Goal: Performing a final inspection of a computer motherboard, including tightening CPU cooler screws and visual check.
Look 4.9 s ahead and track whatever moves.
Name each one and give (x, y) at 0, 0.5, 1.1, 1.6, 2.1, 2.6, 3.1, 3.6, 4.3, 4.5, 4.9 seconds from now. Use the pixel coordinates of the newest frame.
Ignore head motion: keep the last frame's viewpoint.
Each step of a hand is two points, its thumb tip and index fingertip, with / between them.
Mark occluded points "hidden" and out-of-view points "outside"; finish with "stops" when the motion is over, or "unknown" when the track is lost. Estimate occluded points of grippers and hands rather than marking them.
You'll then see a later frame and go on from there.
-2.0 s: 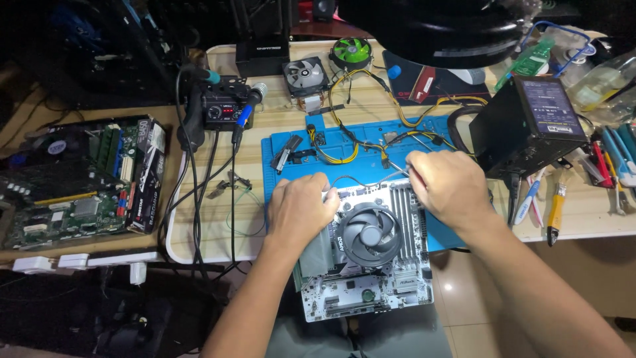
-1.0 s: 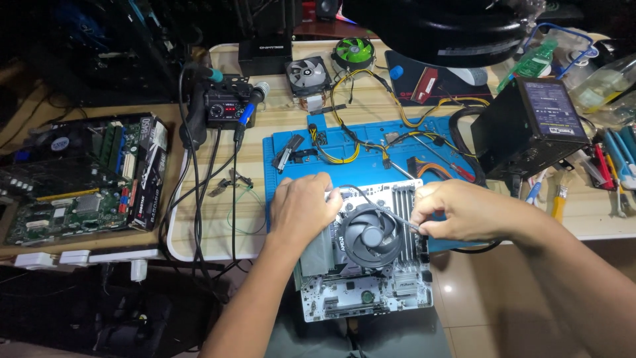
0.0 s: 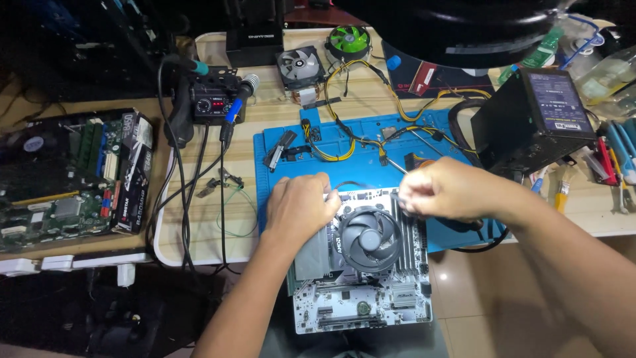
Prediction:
left hand: (334, 193)/(325, 196) (334, 193)/(326, 195) (335, 194)/(327, 194) (335, 194)/(328, 194) (335, 194)/(327, 195) (334, 194)/(327, 195) (335, 198)/(329, 197) (337, 198)/(329, 202) (341, 206)/(333, 203) (341, 205)/(333, 203) (335, 192)/(324, 194)
right hand: (411, 205)/(409, 211) (393, 186)/(394, 183) (391, 190)/(389, 185) (390, 192)/(388, 188) (392, 194)/(390, 190) (392, 195)/(389, 192) (395, 200)/(392, 200) (396, 201)/(399, 203) (400, 208)/(401, 196) (400, 210)/(405, 189) (429, 222)/(436, 199)

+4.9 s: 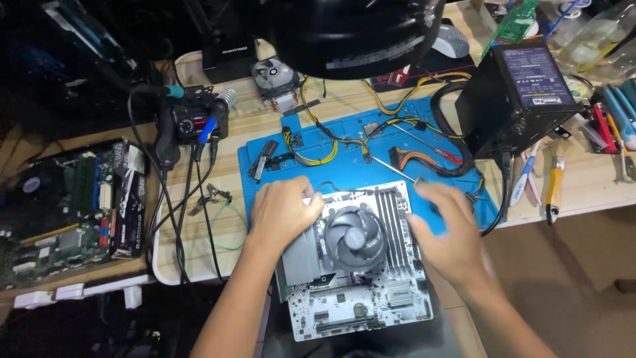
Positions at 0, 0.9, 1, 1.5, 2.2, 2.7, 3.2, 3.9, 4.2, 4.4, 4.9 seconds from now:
white motherboard with CPU cooler: (354, 261) (356, 264) (356, 264) (361, 265) (355, 262) (354, 263) (357, 264) (353, 265) (352, 259) (340, 260) (325, 259)
left hand: (317, 197)/(307, 201) (334, 190)/(333, 194) (329, 190)/(317, 202) (316, 189)/(314, 183) (328, 188)/(339, 185) (332, 200)/(341, 199) (330, 197)/(341, 187) unknown
right hand: (412, 218)/(417, 194) (436, 298)/(433, 281) (437, 299)/(434, 281) (390, 219)/(370, 207) (343, 177)/(347, 192) (348, 177)/(346, 190) (344, 181)/(351, 193) (335, 192)/(349, 196) (335, 207)/(340, 194) (331, 195)/(348, 194) (346, 174)/(343, 182)

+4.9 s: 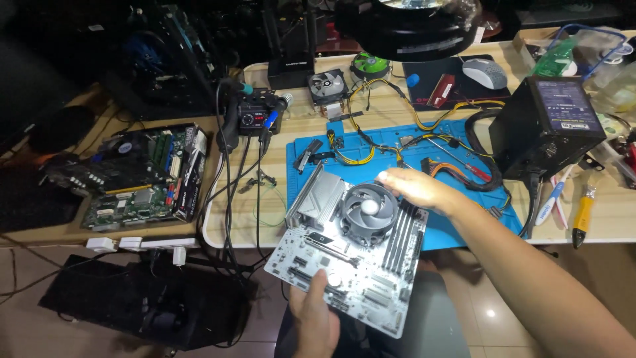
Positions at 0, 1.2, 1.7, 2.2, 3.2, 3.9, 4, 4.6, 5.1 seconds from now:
white motherboard with CPU cooler: (351, 249) (374, 264) (372, 233) stops
left hand: (321, 272)/(301, 273) (361, 200)/(362, 181) (355, 228)/(356, 211) (357, 292)/(363, 282) (351, 290)/(353, 294) (346, 285)/(349, 294) (346, 285)/(349, 295) (344, 285)/(351, 286) (353, 284)/(354, 286)
right hand: (380, 175)/(375, 185) (438, 283)/(430, 258) (418, 265)/(413, 244) (414, 308)/(407, 317) (395, 307)/(388, 306) (379, 303)/(375, 297) (378, 301)/(377, 294) (380, 302)/(377, 297) (370, 287)/(375, 292)

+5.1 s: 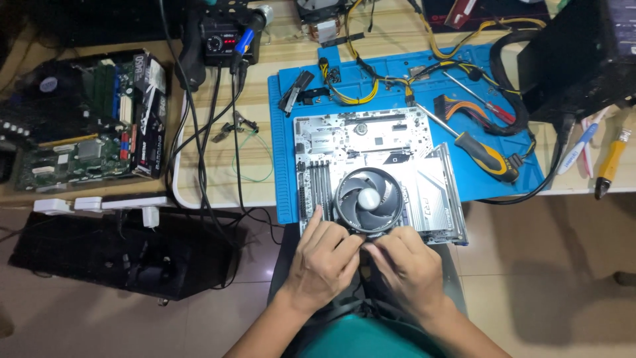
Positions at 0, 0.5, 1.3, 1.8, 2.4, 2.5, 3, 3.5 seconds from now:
left hand: (355, 242)/(356, 243) (364, 241)/(353, 250) (371, 240)/(353, 240) (363, 231)/(350, 244) (356, 236)/(353, 238) (344, 238)/(343, 234) (303, 232)/(292, 218) (312, 239)/(305, 223)
right hand: (374, 243)/(378, 248) (381, 240)/(382, 241) (392, 265)/(394, 242) (387, 257)/(387, 234) (390, 256)/(393, 234) (393, 258)/(396, 235) (412, 248)/(400, 245) (415, 229)/(412, 212)

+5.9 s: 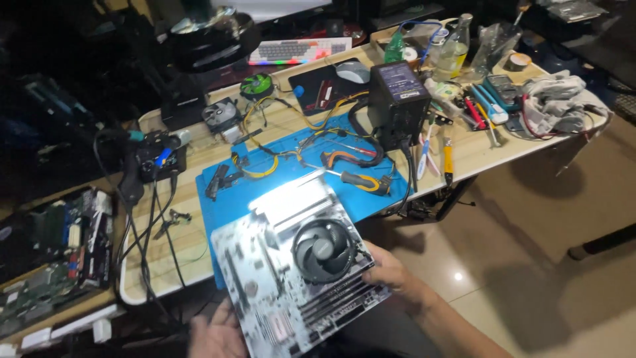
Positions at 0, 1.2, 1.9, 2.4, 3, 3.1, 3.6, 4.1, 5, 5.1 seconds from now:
white motherboard with CPU cooler: (294, 264) (309, 252) (312, 254) (314, 249) (314, 246) (316, 245) (308, 243) stops
yellow and black screwdriver: (350, 178) (350, 178) (350, 178) (350, 178) (350, 178) (350, 178) (350, 178) (357, 182) (375, 164) (375, 164)
left hand: (176, 316)/(240, 291) (281, 294)/(278, 296) (236, 306)/(235, 302) (255, 215)/(254, 209) (226, 198)/(233, 194) (224, 203)/(230, 198) (238, 211)/(232, 201) (237, 214)/(232, 203) (238, 230)/(227, 207) (237, 230)/(227, 207)
right hand: (361, 278)/(336, 250) (381, 273)/(370, 270) (378, 273)/(372, 265) (381, 264)/(372, 259) (388, 268)/(383, 261) (389, 269)/(384, 262) (394, 246)/(398, 242) (368, 194)/(370, 177) (349, 188)/(343, 184) (351, 190)/(343, 185)

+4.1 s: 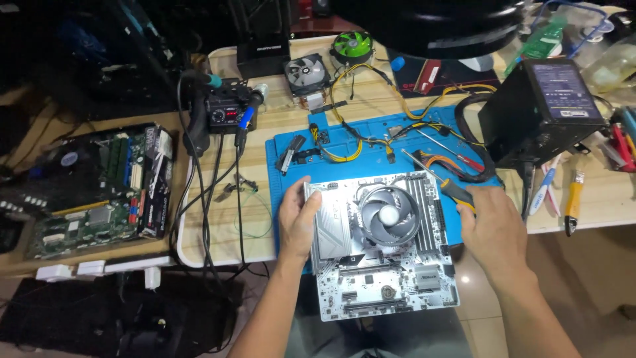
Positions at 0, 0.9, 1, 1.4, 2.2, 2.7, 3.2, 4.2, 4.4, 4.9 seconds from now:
yellow and black screwdriver: (452, 189) (477, 173) stops
left hand: (317, 195)/(308, 178) (315, 213)/(305, 182) (315, 213)/(305, 183) (311, 214)/(302, 183) (299, 204)/(307, 181) (317, 205)/(307, 180) (341, 250)/(294, 187) (337, 244)/(300, 190) (331, 229)/(300, 190) (317, 222)/(299, 194)
right hand: (464, 207)/(471, 188) (446, 196)/(440, 189) (446, 197)/(439, 191) (447, 204)/(436, 200) (446, 207)/(441, 212) (445, 206)/(442, 211) (438, 215)/(443, 214) (439, 215)/(442, 214) (437, 215)/(444, 216) (433, 213)/(436, 207)

